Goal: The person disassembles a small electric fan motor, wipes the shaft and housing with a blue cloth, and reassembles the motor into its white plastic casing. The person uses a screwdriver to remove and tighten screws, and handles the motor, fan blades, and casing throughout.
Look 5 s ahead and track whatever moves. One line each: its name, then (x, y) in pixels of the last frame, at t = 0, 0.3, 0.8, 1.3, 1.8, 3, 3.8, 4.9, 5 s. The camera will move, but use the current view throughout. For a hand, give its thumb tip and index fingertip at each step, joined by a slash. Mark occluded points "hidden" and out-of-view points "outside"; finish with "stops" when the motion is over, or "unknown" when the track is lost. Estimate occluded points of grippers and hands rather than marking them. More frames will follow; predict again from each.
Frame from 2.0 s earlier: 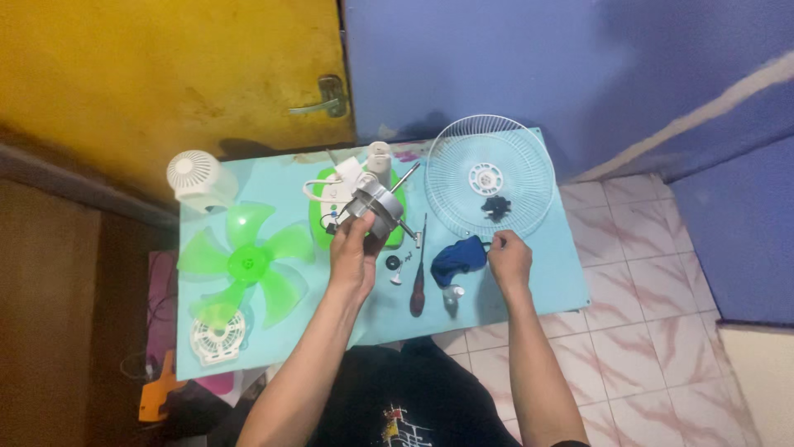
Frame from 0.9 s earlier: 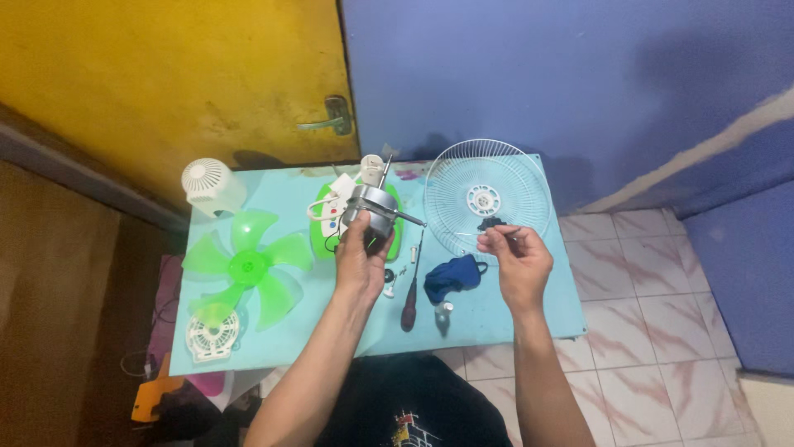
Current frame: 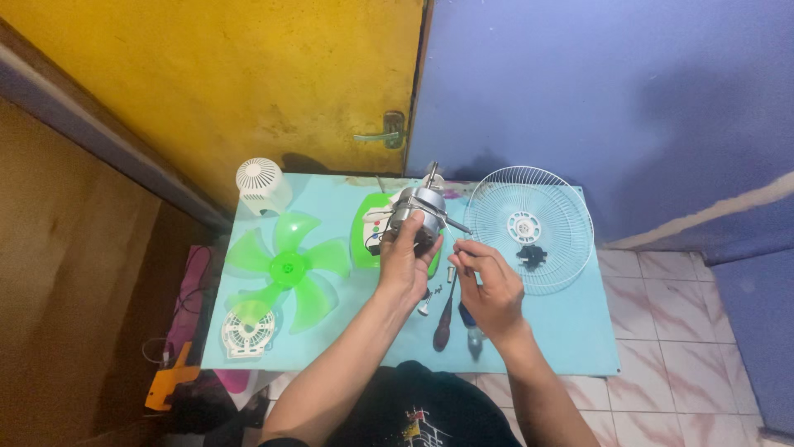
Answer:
silver fan motor: (419, 212) (417, 213) (416, 212) (417, 213) (416, 212) (395, 224) (388, 231) stops
screwdriver with dark red handle: (447, 310) (447, 310) (447, 310) (447, 310) (447, 310) (447, 310) (447, 299) (459, 267) (458, 266)
thin small stick tool: (452, 238) (446, 239) (445, 238) (446, 240) (446, 238) (484, 244) (417, 306) (409, 306) (409, 306)
left hand: (416, 215)/(413, 209) (413, 214)/(413, 207) (412, 214)/(412, 208) (413, 215)/(412, 208) (413, 215)/(412, 207) (383, 227)/(389, 221) (369, 229)/(381, 226) (380, 238)/(378, 224) (380, 239)/(378, 223)
right hand: (455, 255)/(466, 257) (451, 255)/(463, 260) (449, 254)/(462, 255) (451, 251)/(464, 253) (453, 247)/(464, 249) (474, 248)/(473, 254) (424, 286)/(431, 283) (460, 273)/(456, 258) (464, 273)/(459, 254)

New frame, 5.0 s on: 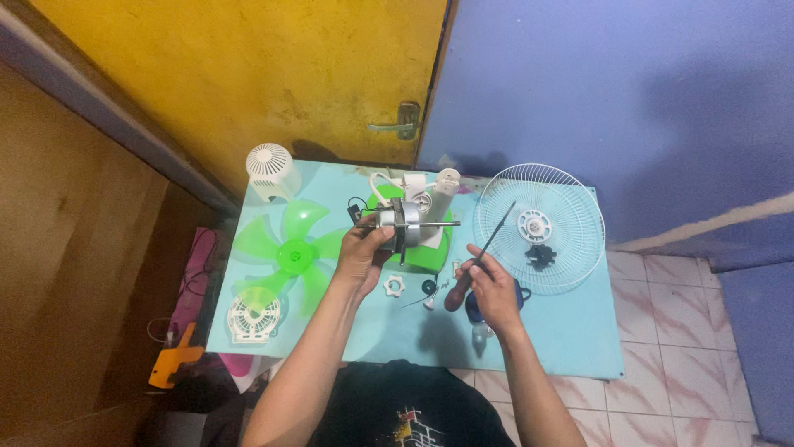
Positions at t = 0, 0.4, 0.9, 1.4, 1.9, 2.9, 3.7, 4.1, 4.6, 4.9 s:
blue cloth: (514, 296) (514, 296) (514, 296) (514, 296) (514, 271) (488, 263) (415, 258) (410, 263) (425, 256) (459, 259)
screwdriver with dark red handle: (474, 264) (480, 251) (479, 263) (460, 273) (449, 301) stops
left hand: (390, 231)/(388, 214) (392, 252)/(390, 210) (385, 254)/(387, 210) (367, 231)/(385, 217) (372, 231)/(381, 215) (379, 228)/(391, 213) (383, 220)/(396, 216) (384, 218)/(398, 214) (372, 210)/(391, 204) (363, 207)/(384, 201)
right hand: (473, 269)/(469, 249) (480, 262)/(473, 240) (474, 264)/(480, 262) (448, 278)/(464, 273) (474, 285)/(477, 275) (495, 229)/(508, 231) (425, 229)/(418, 210) (420, 228)/(419, 206) (437, 245)/(440, 222) (464, 241)/(469, 222)

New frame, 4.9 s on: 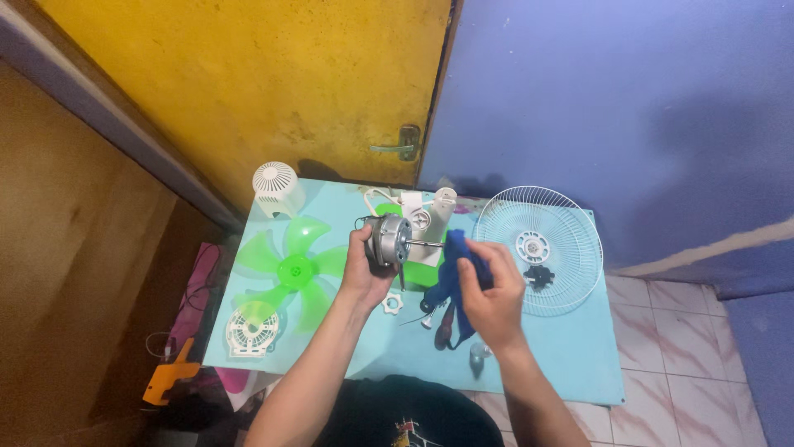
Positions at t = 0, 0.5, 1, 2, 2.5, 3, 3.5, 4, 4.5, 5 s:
blue cloth: (454, 271) (410, 277) (420, 268) (418, 276) (420, 285) (420, 291) (432, 288) (412, 291) (415, 267) (418, 259)
left hand: (367, 226)/(387, 220) (369, 230)/(394, 225) (385, 229)/(407, 224) (379, 236)/(407, 229) (367, 225)/(399, 224) (363, 224)/(401, 224) (360, 223)/(401, 221) (366, 225)/(404, 225) stops
right hand: (462, 260)/(468, 241) (415, 276)/(415, 255) (419, 282)/(410, 262) (429, 283)/(423, 271) (432, 275)/(423, 259) (440, 259)/(436, 243) (446, 283)/(436, 273) (421, 284)/(416, 273) (419, 281)/(406, 267) (420, 269)/(411, 254)

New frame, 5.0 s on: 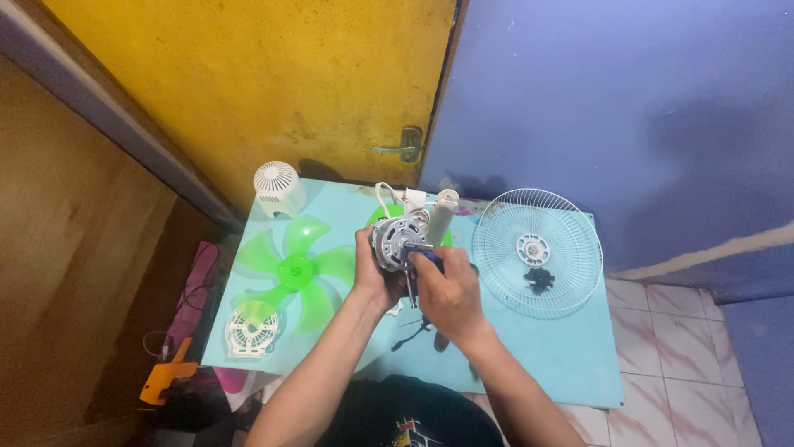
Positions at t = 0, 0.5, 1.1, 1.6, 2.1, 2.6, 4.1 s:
silver fan motor: (396, 243) (395, 244) (398, 246) (400, 259) (395, 251) (397, 251) (393, 259)
blue cloth: (423, 258) (430, 269) (419, 267) (426, 245) (428, 290) (413, 296) (431, 253)
left hand: (371, 224)/(412, 227) (370, 221)/(412, 231) (373, 223)/(402, 225) (385, 232)/(405, 234) (367, 224)/(401, 232) (375, 222)/(406, 233) (372, 232)/(405, 235)
right hand: (423, 269)/(413, 253) (433, 263)/(422, 247) (423, 281)/(409, 266) (432, 259)/(423, 241) (436, 275)/(435, 258) (422, 304)/(410, 285) (437, 249)/(434, 228)

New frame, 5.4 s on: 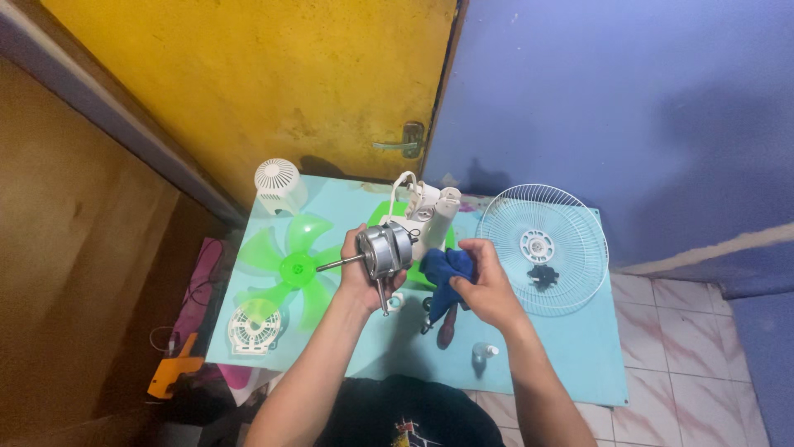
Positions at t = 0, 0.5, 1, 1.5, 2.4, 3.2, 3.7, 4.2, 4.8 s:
blue cloth: (445, 274) (458, 277) (447, 278) (460, 270) (412, 229) (415, 236) (420, 267) (420, 257) (413, 257)
right hand: (453, 279)/(461, 246) (484, 277)/(478, 259) (467, 273)/(479, 274) (489, 244)/(462, 247) (419, 252)/(404, 224) (418, 258)/(413, 236) (428, 282)/(415, 264) (424, 267)/(425, 250) (416, 270)/(417, 249)

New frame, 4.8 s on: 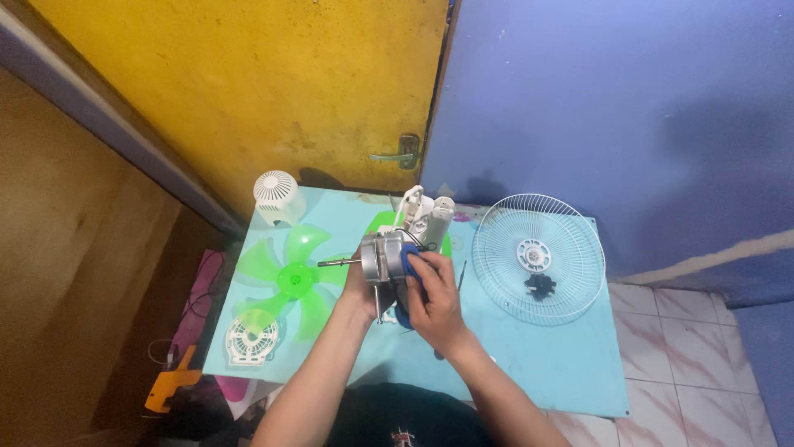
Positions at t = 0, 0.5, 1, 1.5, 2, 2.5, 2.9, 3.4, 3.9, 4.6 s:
blue cloth: (409, 267) (410, 273) (410, 271) (440, 274) (410, 262) (418, 257) (437, 237) (424, 252) (421, 258) (408, 249)
left hand: (373, 232)/(400, 238) (363, 234)/(388, 236) (344, 239)/(391, 234) (358, 232)/(390, 231) (390, 239)/(386, 236) (394, 241)/(381, 239) (405, 260)/(386, 235) (408, 272)/(387, 235) (406, 273)/(387, 234) (407, 272)/(395, 232)
right hand: (412, 280)/(412, 260) (410, 286)/(413, 273) (405, 285)/(409, 269) (428, 280)/(448, 259) (421, 288)/(403, 269) (428, 275)/(413, 260) (446, 251)/(439, 236) (441, 266)/(425, 250) (440, 272)/(426, 257) (422, 280)/(399, 257)

